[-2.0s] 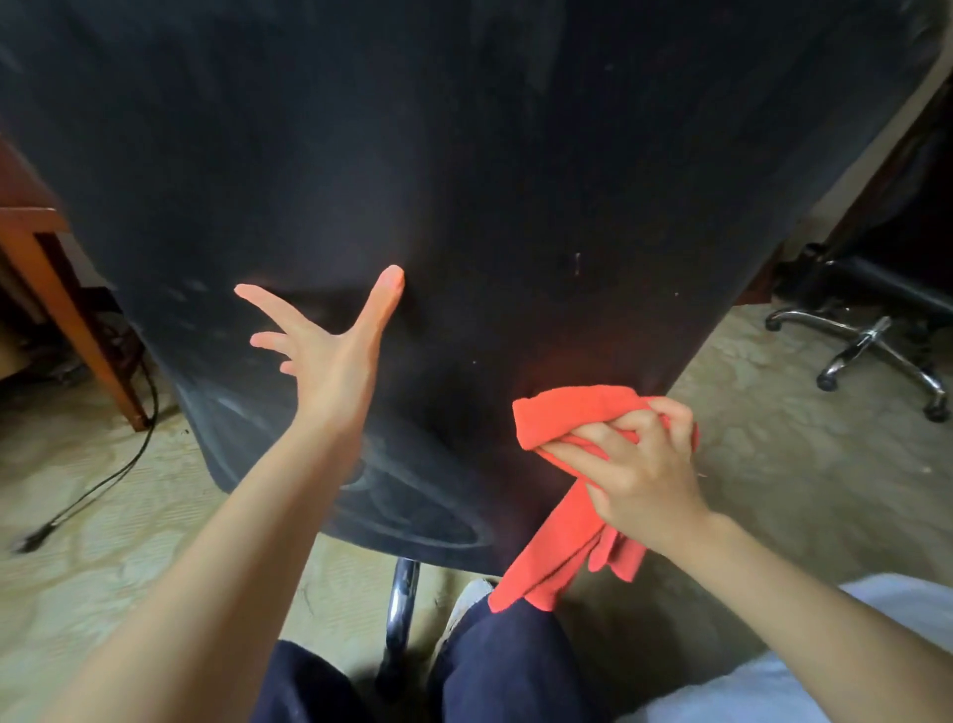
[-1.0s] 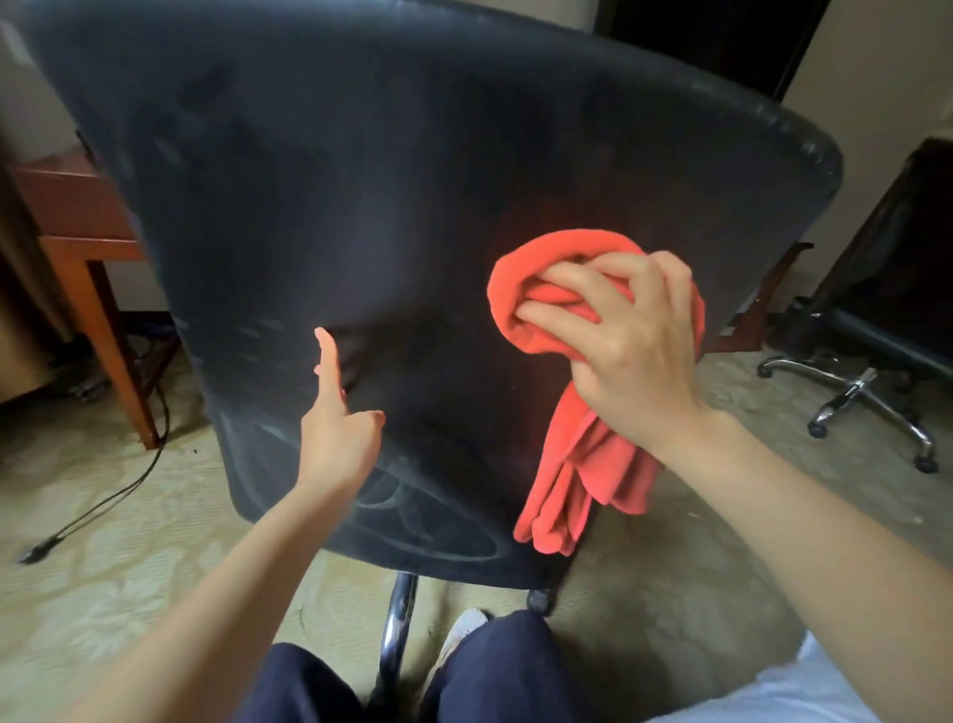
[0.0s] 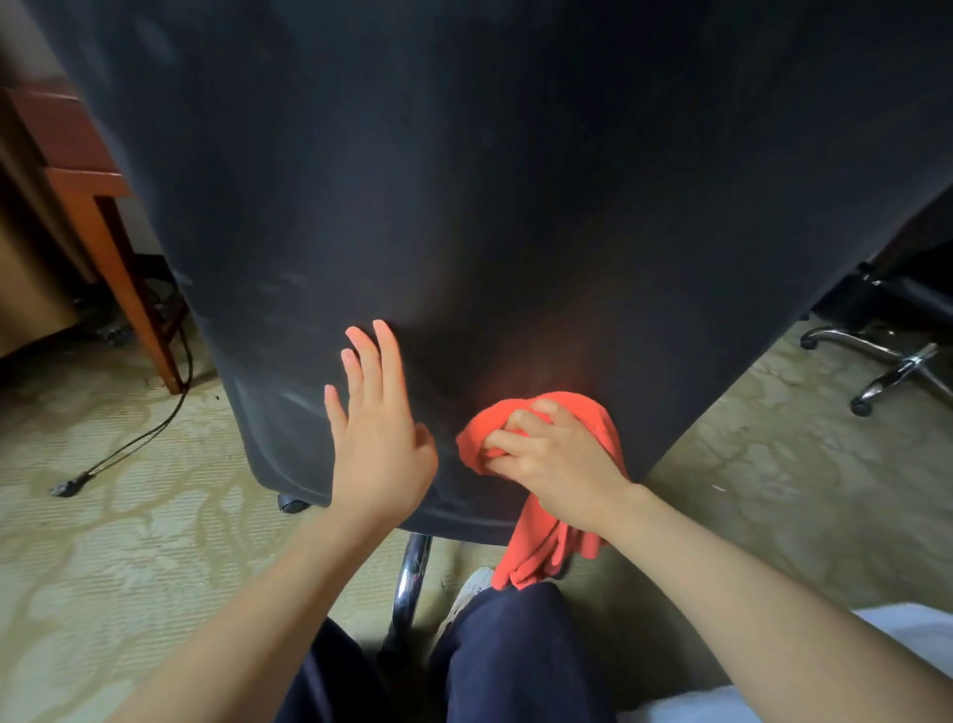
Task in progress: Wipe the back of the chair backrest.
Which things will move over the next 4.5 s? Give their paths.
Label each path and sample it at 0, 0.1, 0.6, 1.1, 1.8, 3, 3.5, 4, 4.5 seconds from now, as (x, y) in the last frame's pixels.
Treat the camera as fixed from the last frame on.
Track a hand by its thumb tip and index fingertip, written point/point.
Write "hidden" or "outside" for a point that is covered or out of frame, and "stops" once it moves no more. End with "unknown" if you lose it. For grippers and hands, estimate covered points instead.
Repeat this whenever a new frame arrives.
red cleaning cloth: (539, 455) (555, 476) (547, 357) (441, 356) (568, 487) (407, 421) (479, 495) (354, 344) (354, 448)
black swivel office chair: (476, 231) (481, 225) (504, 209) (489, 236) (492, 214) (460, 252) (468, 226) (501, 219) (474, 272)
left hand: (408, 414)/(368, 315) (417, 423)/(385, 320) (367, 431)/(319, 335) (369, 430)/(301, 330) (345, 428)/(286, 338) (250, 342)/(248, 376) (264, 344)/(262, 375) (241, 364)/(301, 405) (225, 360)/(306, 409)
right hand: (530, 452)/(505, 460) (548, 472)/(538, 490) (545, 324)/(483, 328) (439, 357)/(387, 343) (578, 501)/(576, 519) (379, 421)/(341, 422) (465, 503)/(467, 514) (353, 324)/(288, 313) (322, 427)/(298, 432)

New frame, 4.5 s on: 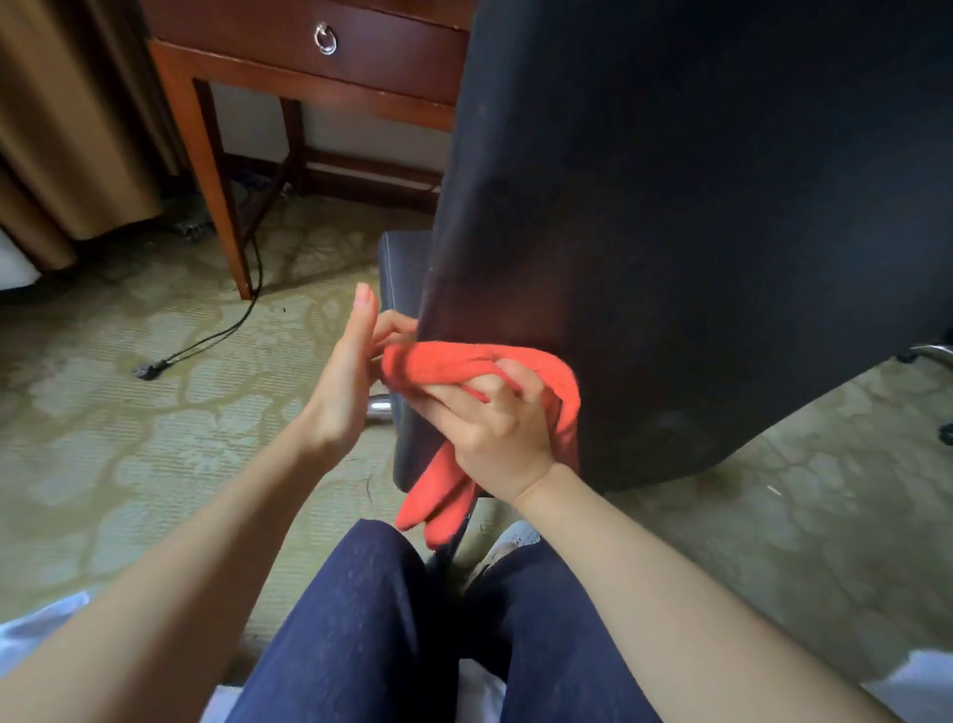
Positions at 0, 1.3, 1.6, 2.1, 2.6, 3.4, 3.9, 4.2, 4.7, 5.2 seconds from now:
red cleaning cloth: (476, 395) (497, 369) (480, 422) (608, 488) (765, 347) (593, 449) (674, 472) (747, 374) (604, 404) (587, 466)
black swivel office chair: (670, 216) (688, 223) (641, 239) (670, 227) (730, 192) (608, 241) (625, 205) (624, 197) (584, 239) (577, 243)
left hand: (366, 277)/(433, 344) (365, 342)/(437, 355) (408, 347)/(443, 351) (502, 425)/(414, 344) (570, 445)/(490, 344) (513, 434)/(462, 331) (461, 387)/(400, 285) (462, 384)/(402, 288) (483, 383)/(414, 297) (476, 379)/(407, 291)
right hand: (452, 368)/(415, 367) (481, 340)/(430, 326) (437, 412)/(413, 395) (602, 484)/(603, 491) (755, 313)/(696, 294) (545, 512)/(536, 489) (671, 460)/(638, 448) (751, 341)/(682, 312) (586, 379)/(541, 361) (583, 505)/(552, 462)

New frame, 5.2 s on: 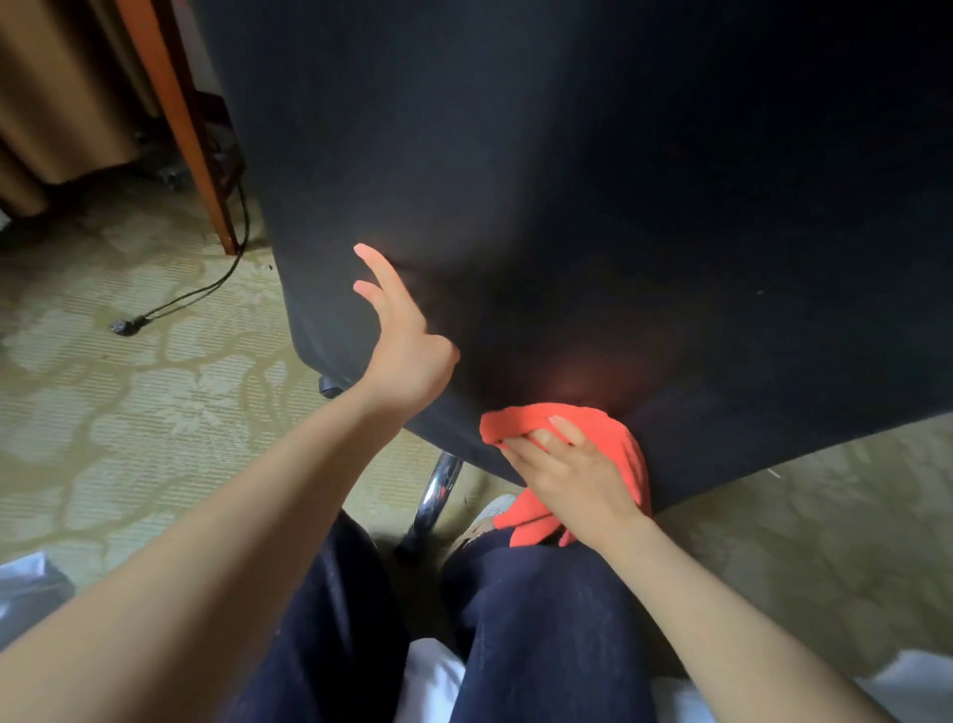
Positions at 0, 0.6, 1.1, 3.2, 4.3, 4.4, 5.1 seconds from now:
red cleaning cloth: (566, 447) (782, 448) (668, 444) (676, 549) (608, 462) (602, 480) (714, 594)
black swivel office chair: (558, 186) (593, 157) (574, 209) (609, 218) (586, 224) (584, 227) (594, 226)
left hand: (436, 346)/(354, 240) (479, 363)/(399, 274) (445, 393)/(402, 271) (521, 329)/(499, 362) (485, 408)/(430, 322) (479, 406)/(428, 322) (519, 441)/(462, 342)
right hand: (559, 488)/(527, 441) (777, 422)/(704, 373) (651, 419)/(599, 396) (694, 553)/(631, 522) (590, 515)/(567, 436) (616, 593)/(575, 477) (741, 615)/(673, 604)

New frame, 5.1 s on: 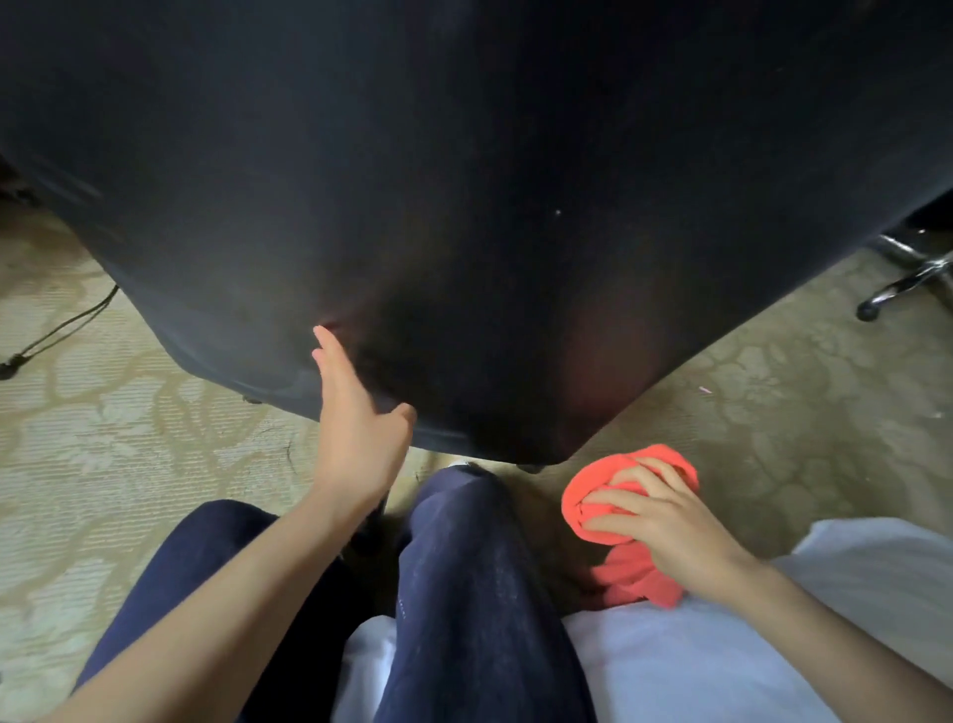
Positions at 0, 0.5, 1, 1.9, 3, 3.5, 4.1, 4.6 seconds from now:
red cleaning cloth: (625, 514) (607, 540) (481, 486) (482, 455) (574, 443) (582, 497) (566, 400) (513, 440)
black swivel office chair: (454, 171) (440, 110) (440, 110) (381, 217) (447, 213) (464, 209) (454, 218) (450, 236)
left hand: (406, 409)/(324, 317) (583, 467)/(585, 394) (490, 466)/(440, 412) (382, 379)/(287, 308) (388, 368)/(293, 310) (389, 397)/(309, 313) (390, 413)/(315, 312) (432, 417)/(338, 317)
right hand: (650, 528)/(592, 532) (673, 516)/(625, 474) (450, 552)/(499, 451) (456, 486)/(422, 462) (594, 441)/(564, 420) (614, 530)/(566, 488) (550, 386)/(539, 371) (503, 469)/(467, 450)

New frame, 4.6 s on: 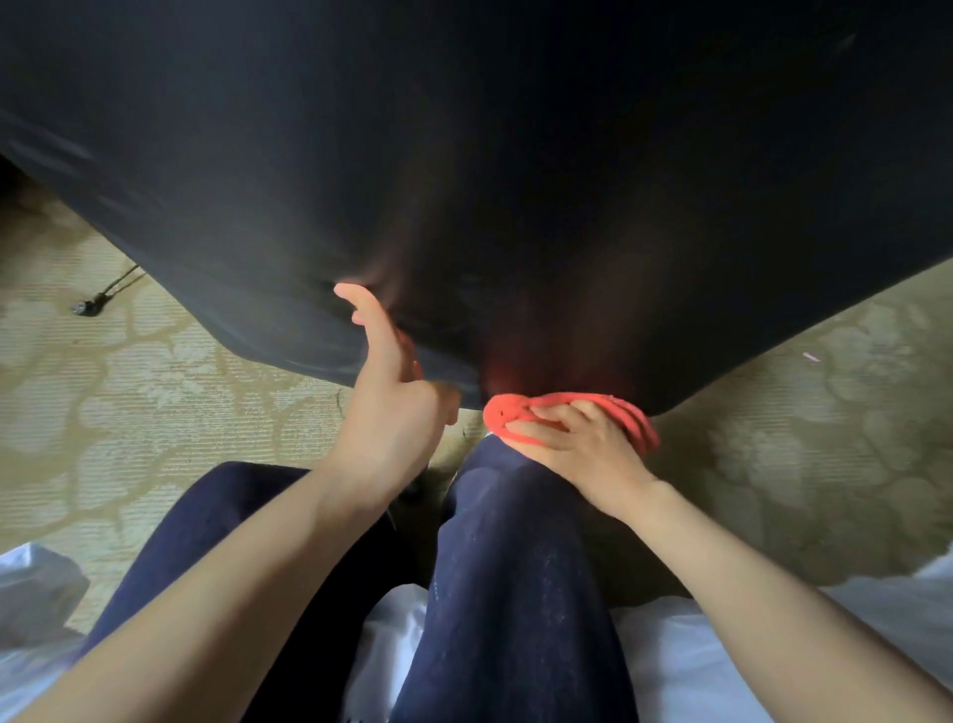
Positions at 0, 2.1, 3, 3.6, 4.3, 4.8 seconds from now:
red cleaning cloth: (563, 414) (456, 426) (368, 310) (462, 414) (386, 422) (219, 358)
black swivel office chair: (484, 149) (446, 61) (504, 10) (456, 90) (439, 84) outside
left hand: (455, 391)/(344, 261) (112, 166)/(120, 183) (158, 202)/(136, 216) (175, 210)/(145, 215) (190, 207)/(172, 209) (164, 220)/(185, 264)
right hand: (549, 447)/(506, 422) (499, 393)/(531, 394) (387, 263)/(453, 266) (501, 390)/(533, 394) (407, 385)/(437, 396) (227, 261)/(287, 303)

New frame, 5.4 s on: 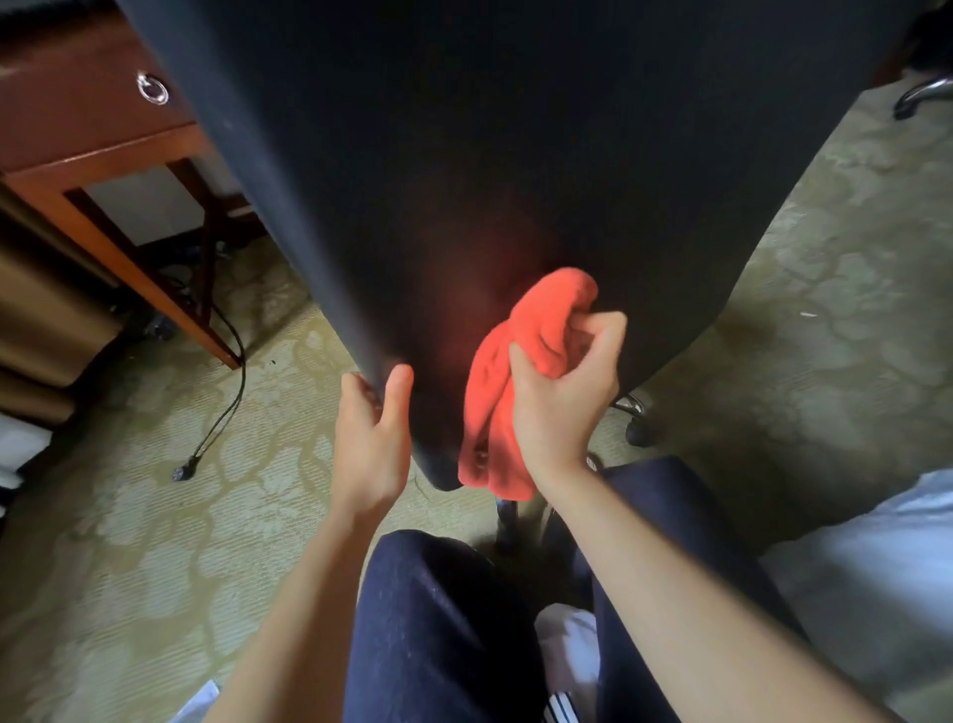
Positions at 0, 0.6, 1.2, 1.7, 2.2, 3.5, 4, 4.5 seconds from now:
red cleaning cloth: (518, 380) (537, 440) (491, 484) (458, 434) (417, 381) (460, 497) (496, 410) (534, 471)
black swivel office chair: (529, 171) (518, 198) (505, 207) (540, 163) (555, 182) (514, 248) (534, 196) (520, 205)
left hand: (396, 362)/(398, 385) (396, 363)/(394, 377) (396, 360)/(392, 369) (402, 356)/(390, 393) (315, 376)/(401, 393) (401, 369)/(394, 380) stops
right hand: (517, 339)/(560, 335) (571, 397)/(601, 393) (512, 450)/(529, 463) (462, 381)/(493, 378) (406, 348)/(456, 347) (482, 469)/(484, 470) (511, 352)/(541, 341) (569, 430)/(584, 438)

